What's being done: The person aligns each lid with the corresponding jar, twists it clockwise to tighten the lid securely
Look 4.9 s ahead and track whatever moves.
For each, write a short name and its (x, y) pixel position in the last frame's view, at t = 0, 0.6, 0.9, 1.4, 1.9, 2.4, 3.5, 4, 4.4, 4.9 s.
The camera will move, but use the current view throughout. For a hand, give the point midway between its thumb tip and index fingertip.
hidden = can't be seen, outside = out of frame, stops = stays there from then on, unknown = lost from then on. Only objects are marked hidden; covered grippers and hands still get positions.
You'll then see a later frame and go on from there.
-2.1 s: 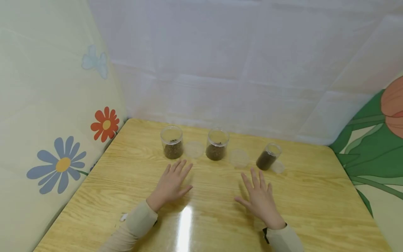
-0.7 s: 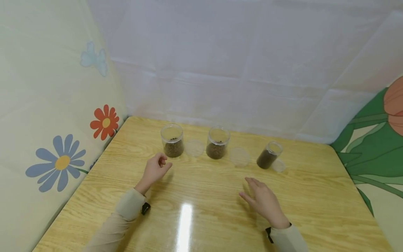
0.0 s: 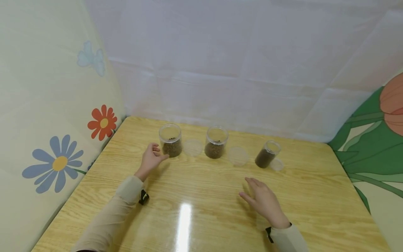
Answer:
wide clear jar of coffee beans: (171, 141) (171, 141) (170, 141) (170, 141) (171, 142) (171, 147) (177, 156) (181, 159) (185, 162) (189, 167)
left hand: (164, 151) (167, 142) (169, 141) (169, 140) (169, 142) (169, 146) (176, 156) (180, 160) (184, 163) (188, 168)

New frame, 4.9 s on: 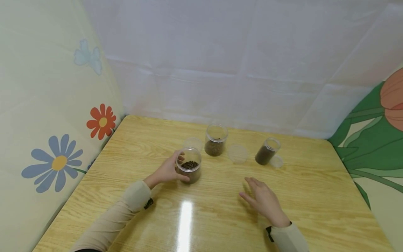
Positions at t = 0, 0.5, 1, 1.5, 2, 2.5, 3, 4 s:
wide clear jar of coffee beans: (189, 165) (193, 170) (197, 173) (202, 177) (206, 183) (208, 186) stops
left hand: (188, 166) (193, 170) (196, 174) (201, 179) (205, 183) (207, 187) stops

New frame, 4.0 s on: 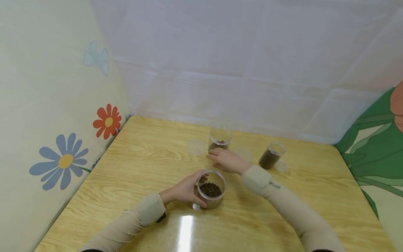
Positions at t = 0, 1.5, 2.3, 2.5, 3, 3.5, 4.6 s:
wide translucent round lid: (196, 147) hidden hidden hidden hidden hidden (187, 146)
right hand: (211, 162) (192, 153) (190, 151) (189, 150) (190, 151) (190, 151) (184, 148)

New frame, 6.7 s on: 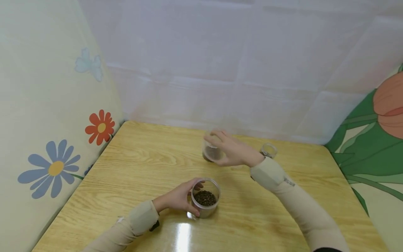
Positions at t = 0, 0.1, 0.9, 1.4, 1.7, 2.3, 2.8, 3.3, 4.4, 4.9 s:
wide clear jar of coffee beans: (205, 197) (205, 198) (205, 197) (206, 195) (206, 191) (206, 188) stops
wide translucent round lid: (213, 148) (215, 151) (224, 163) (228, 166) (228, 166) (230, 169) (229, 172) (225, 177) (223, 182) (221, 182)
left hand: (205, 199) (205, 199) (205, 198) (206, 197) (206, 193) (206, 190) (208, 189) (208, 187) (211, 188) (211, 188)
right hand: (211, 151) (212, 151) (222, 164) (225, 167) (226, 167) (227, 169) (226, 173) (222, 177) (219, 183) (219, 183)

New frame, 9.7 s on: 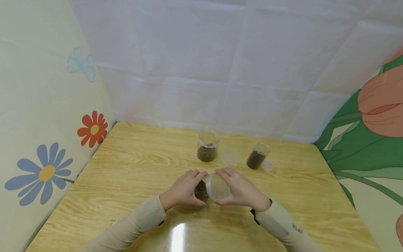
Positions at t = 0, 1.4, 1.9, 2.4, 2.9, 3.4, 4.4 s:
right hand: (217, 187) (216, 185) (216, 182) (216, 181) (215, 181) (217, 178) (219, 183)

